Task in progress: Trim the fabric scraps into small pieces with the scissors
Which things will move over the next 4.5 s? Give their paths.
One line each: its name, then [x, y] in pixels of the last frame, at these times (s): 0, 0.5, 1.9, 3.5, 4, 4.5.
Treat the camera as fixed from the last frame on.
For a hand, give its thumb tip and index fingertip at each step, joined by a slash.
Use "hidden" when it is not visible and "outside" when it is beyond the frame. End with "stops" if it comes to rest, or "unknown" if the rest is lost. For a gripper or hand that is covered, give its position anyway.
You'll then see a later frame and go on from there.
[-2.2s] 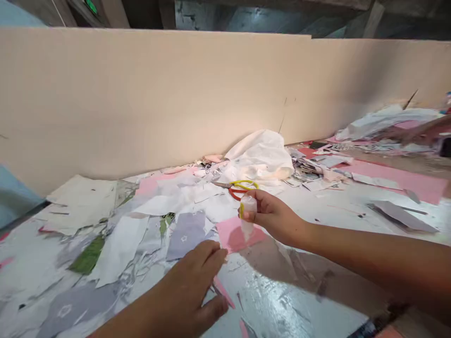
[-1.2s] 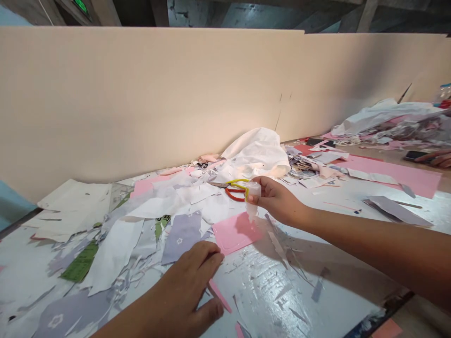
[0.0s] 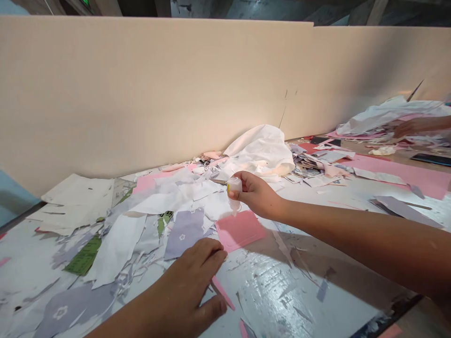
small white glue bottle: [235, 192] [220, 197] [233, 196] [275, 187] stops
left hand: [230, 302]/[232, 265] [230, 304]/[234, 262] [228, 304]/[231, 265] [190, 247]/[202, 245] unknown
right hand: [231, 193]/[232, 186] [216, 199]/[218, 190] [228, 193]/[233, 187] [270, 200]/[270, 188] [272, 201]/[275, 196] [273, 202]/[273, 196]

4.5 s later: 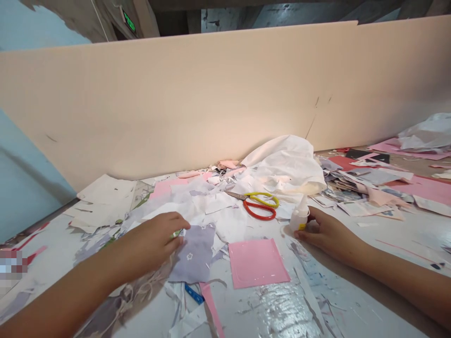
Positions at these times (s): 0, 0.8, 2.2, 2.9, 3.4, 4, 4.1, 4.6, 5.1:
lavender flower-print fabric piece: [194, 253] [187, 223] [264, 260] [260, 261] [257, 263] [256, 262] [258, 264] [258, 265] [256, 267]
left hand: [182, 238]/[189, 234] [173, 211]/[165, 212] [235, 258]/[232, 255] [233, 260]/[233, 259] [239, 277]/[249, 254] [234, 272]/[249, 254] [237, 277]/[255, 261] [244, 292]/[257, 260] [245, 307]/[251, 260]
right hand: [297, 230]/[297, 222] [321, 244]/[336, 246] [273, 248]/[282, 242] [273, 247]/[276, 242] [269, 275]/[251, 246] [271, 267]/[251, 253] [269, 269]/[250, 255] [268, 275]/[249, 252] [270, 275]/[251, 257]

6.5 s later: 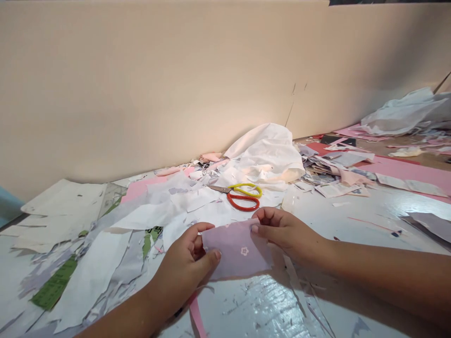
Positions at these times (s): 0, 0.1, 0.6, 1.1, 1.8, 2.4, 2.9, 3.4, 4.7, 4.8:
lavender flower-print fabric piece: [236, 250] [235, 248] [235, 245] [236, 251] [233, 249] [232, 236] [229, 253] [235, 266] hidden hidden
left hand: [221, 247]/[216, 230] [222, 246]/[216, 234] [223, 245]/[219, 240] [220, 234]/[209, 246] [224, 245]/[208, 234] [227, 252]/[210, 228] [217, 235]/[201, 224] [219, 238]/[205, 229] [216, 236]/[212, 238] [217, 235]/[211, 238]
right hand: [250, 225]/[255, 226] [250, 221]/[255, 226] [250, 219]/[256, 225] [248, 224]/[256, 229] [245, 239]/[246, 235] [245, 247]/[241, 235] [244, 262]/[243, 243] [240, 241]/[246, 241] [248, 240]/[250, 214] [248, 230]/[249, 215]

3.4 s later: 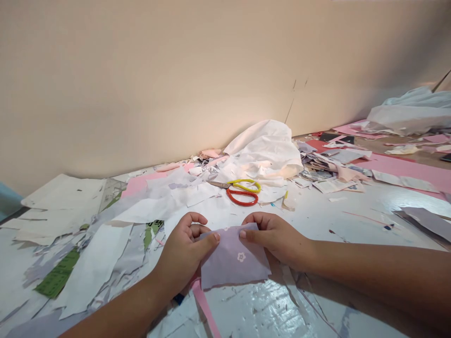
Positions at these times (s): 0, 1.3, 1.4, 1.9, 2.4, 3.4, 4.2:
pink paper square: hidden [230, 241] [230, 241] [228, 239] [230, 237] [228, 230] [226, 232]
left hand: [219, 230]/[204, 222] [215, 228]/[211, 230] [216, 227]/[211, 230] [216, 228]/[212, 231] [210, 223]/[209, 230] [218, 233]/[214, 231] [222, 238]/[219, 231]
right hand: [239, 233]/[244, 233] [246, 232]/[249, 208] [247, 223]/[248, 209] [247, 215]/[249, 210] [246, 213]/[251, 210] [241, 226]/[242, 220] [239, 238]/[239, 231]

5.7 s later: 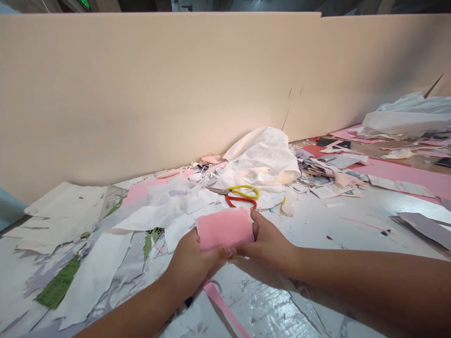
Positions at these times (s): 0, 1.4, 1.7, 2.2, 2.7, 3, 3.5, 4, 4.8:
pink paper square: [225, 229] [225, 241] [225, 249] [229, 261] [233, 264] [230, 261] [228, 245] [224, 235] [225, 231]
right hand: [233, 251]/[234, 221] [240, 225]/[239, 235] [238, 225]/[242, 236] [232, 242]/[242, 244] [232, 247]/[240, 247] [236, 235]/[244, 241] [240, 229]/[248, 234] [236, 242]/[235, 236] [236, 251]/[230, 231]

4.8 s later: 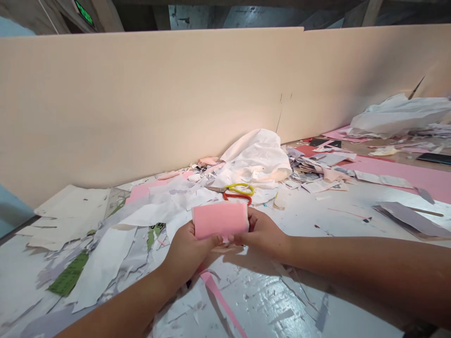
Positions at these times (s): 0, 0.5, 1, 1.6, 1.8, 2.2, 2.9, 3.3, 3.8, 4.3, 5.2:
pink paper square: [221, 221] [213, 219] [211, 218] [210, 216] [207, 214] [210, 219] [208, 222] [207, 216] [209, 208] [209, 210] [209, 216]
left hand: [224, 237]/[219, 227] [217, 231]/[211, 226] [216, 229]/[209, 225] [211, 226]/[207, 224] [209, 224]/[204, 222] [196, 215]/[199, 219] [189, 210]/[190, 216] [194, 212]/[189, 222] [200, 218]/[195, 219] [200, 218]/[194, 221] [201, 219]/[200, 215]
right hand: [230, 236]/[226, 220] [290, 199]/[274, 194] [261, 163]/[268, 163] [262, 158]/[266, 152] [242, 169]/[235, 177] [222, 197]/[230, 203] [218, 211]/[222, 216] [218, 211]/[219, 213] [219, 212]/[218, 208] stops

